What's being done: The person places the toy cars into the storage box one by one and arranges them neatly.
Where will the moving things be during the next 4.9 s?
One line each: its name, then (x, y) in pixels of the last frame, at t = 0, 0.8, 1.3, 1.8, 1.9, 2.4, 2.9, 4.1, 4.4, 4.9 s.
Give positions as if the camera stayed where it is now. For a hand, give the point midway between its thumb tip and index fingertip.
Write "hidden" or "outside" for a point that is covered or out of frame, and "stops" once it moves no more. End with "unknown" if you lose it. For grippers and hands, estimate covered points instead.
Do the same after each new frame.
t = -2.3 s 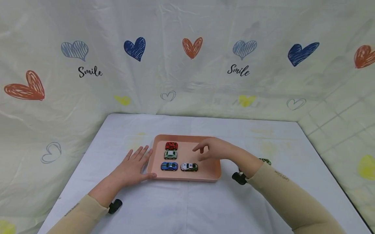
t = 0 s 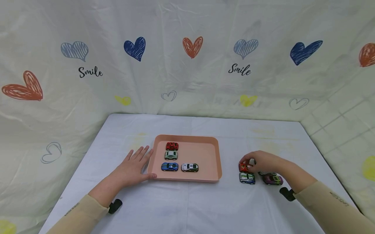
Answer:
orange-red toy car: (246, 168) (246, 162) (238, 157) (223, 151) (219, 150) (197, 149) (192, 154) (188, 156) stops
right hand: (250, 168) (249, 162) (242, 156) (227, 150) (222, 149) (200, 149) (194, 154) (191, 154) (191, 152) (197, 150)

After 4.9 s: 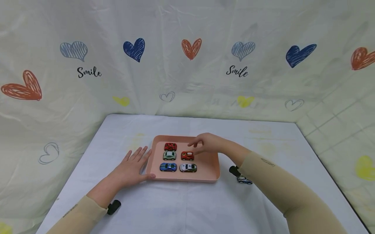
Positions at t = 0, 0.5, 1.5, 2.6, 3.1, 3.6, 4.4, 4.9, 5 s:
green and white striped toy car: (244, 180) (244, 180) (244, 180) (245, 177) (243, 171) (233, 157) (199, 143) (191, 143) (190, 143)
right hand: (195, 150) (212, 152) (245, 176) (248, 180) (246, 173) (236, 158) (203, 144) (195, 144) (194, 145)

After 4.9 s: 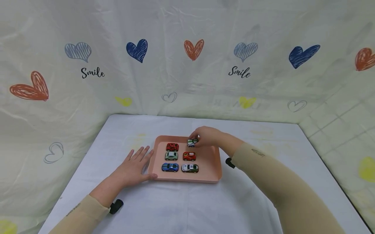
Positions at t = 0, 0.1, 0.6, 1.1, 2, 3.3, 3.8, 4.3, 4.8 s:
right hand: (197, 144) (196, 145) (194, 148) (193, 147) (201, 140) (252, 151) (263, 161) (267, 165) (268, 163)

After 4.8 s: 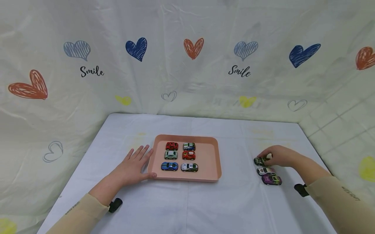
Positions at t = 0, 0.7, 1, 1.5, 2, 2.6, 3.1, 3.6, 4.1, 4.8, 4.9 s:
green camouflage toy car: (262, 161) (252, 151) (238, 146) (218, 142) (207, 145) stops
right hand: (267, 162) (255, 153) (243, 147) (222, 143) (212, 147) (211, 149) (211, 150) (211, 149) (211, 146) (222, 146) (226, 147)

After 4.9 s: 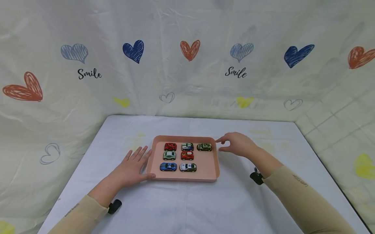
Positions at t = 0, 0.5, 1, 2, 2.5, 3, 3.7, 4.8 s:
white and black toy car: (262, 171) (262, 171) (262, 171) (261, 167) (261, 165) (258, 161) (233, 152) (203, 153)
right hand: (224, 147) (243, 156) (263, 170) (267, 168) (264, 167) (260, 163) (236, 154) (208, 155)

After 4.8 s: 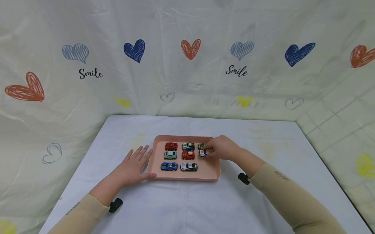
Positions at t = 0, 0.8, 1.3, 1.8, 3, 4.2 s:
right hand: (209, 154) (208, 156) (208, 157) (209, 153) (242, 161) (272, 179)

